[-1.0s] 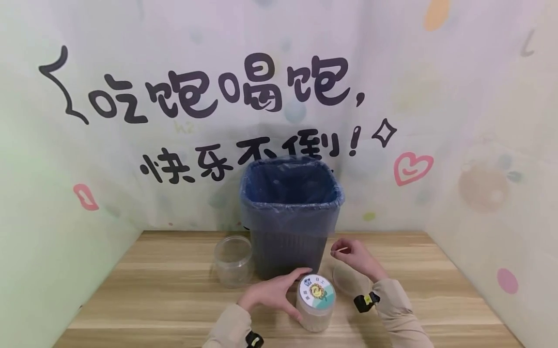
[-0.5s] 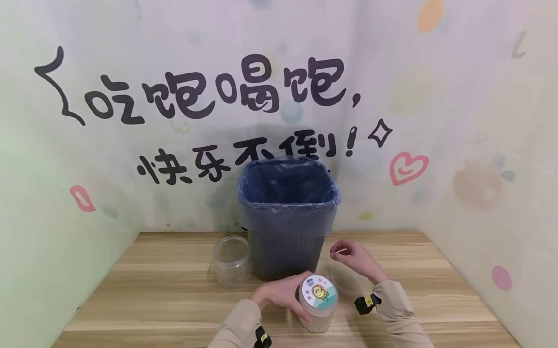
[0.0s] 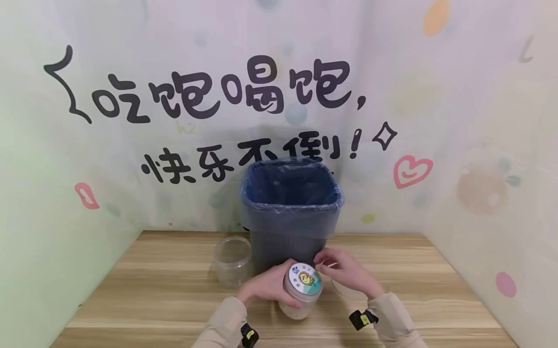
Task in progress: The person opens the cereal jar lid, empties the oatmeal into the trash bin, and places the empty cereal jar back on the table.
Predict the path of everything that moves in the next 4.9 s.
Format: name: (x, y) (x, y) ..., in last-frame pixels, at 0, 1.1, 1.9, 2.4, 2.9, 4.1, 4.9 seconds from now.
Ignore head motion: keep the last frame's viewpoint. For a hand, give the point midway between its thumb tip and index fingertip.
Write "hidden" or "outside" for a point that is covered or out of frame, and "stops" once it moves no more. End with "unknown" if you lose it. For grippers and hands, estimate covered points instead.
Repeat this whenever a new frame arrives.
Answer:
clear plastic cereal jar: (299, 298) (282, 297) (264, 302) (248, 296) (243, 292) (230, 279) (216, 274)
jar lid with cartoon label: (304, 279) (296, 284) (300, 294) (305, 301) (311, 299) stops
left hand: (301, 288) (291, 293) (275, 301) (254, 294) (247, 290) (231, 280) (218, 274)
right hand: (315, 265) (286, 285) (291, 302) (298, 304) (313, 296) (341, 188) (330, 183)

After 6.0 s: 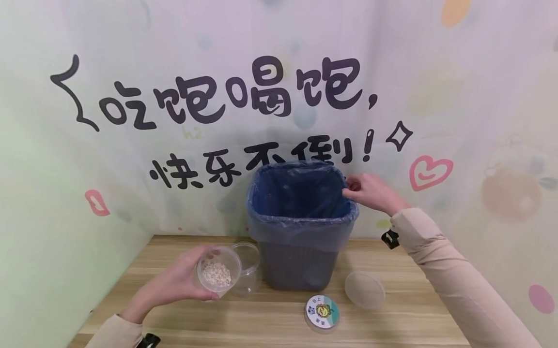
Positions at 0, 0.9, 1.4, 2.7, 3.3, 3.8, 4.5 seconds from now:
clear plastic cereal jar: (217, 272) (222, 230) (223, 200) (241, 171) (246, 167) stops
left hand: (221, 273) (223, 231) (226, 199) (245, 171) (253, 170) stops

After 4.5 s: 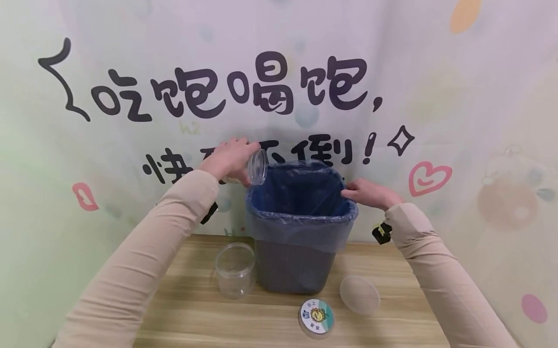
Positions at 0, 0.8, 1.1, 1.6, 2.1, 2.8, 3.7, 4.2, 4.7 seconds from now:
clear plastic cereal jar: (247, 165) (250, 164) (252, 163) (251, 161) (255, 163) stops
left hand: (254, 167) (259, 169) (260, 170) (258, 165) (262, 164) (261, 165) (266, 163) stops

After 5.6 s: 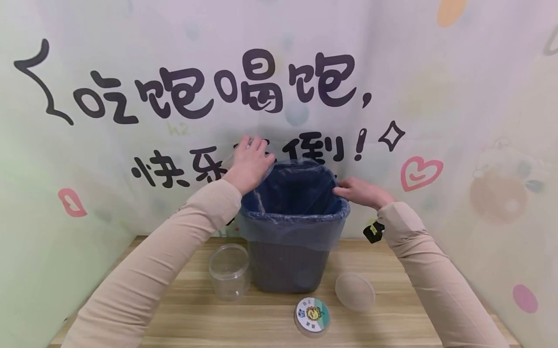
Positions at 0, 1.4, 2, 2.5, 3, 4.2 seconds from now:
clear plastic cereal jar: (252, 162) (254, 161) (250, 153) (261, 160) (255, 161) (202, 214)
left hand: (261, 167) (272, 169) (258, 153) (273, 160) (266, 163) (203, 209)

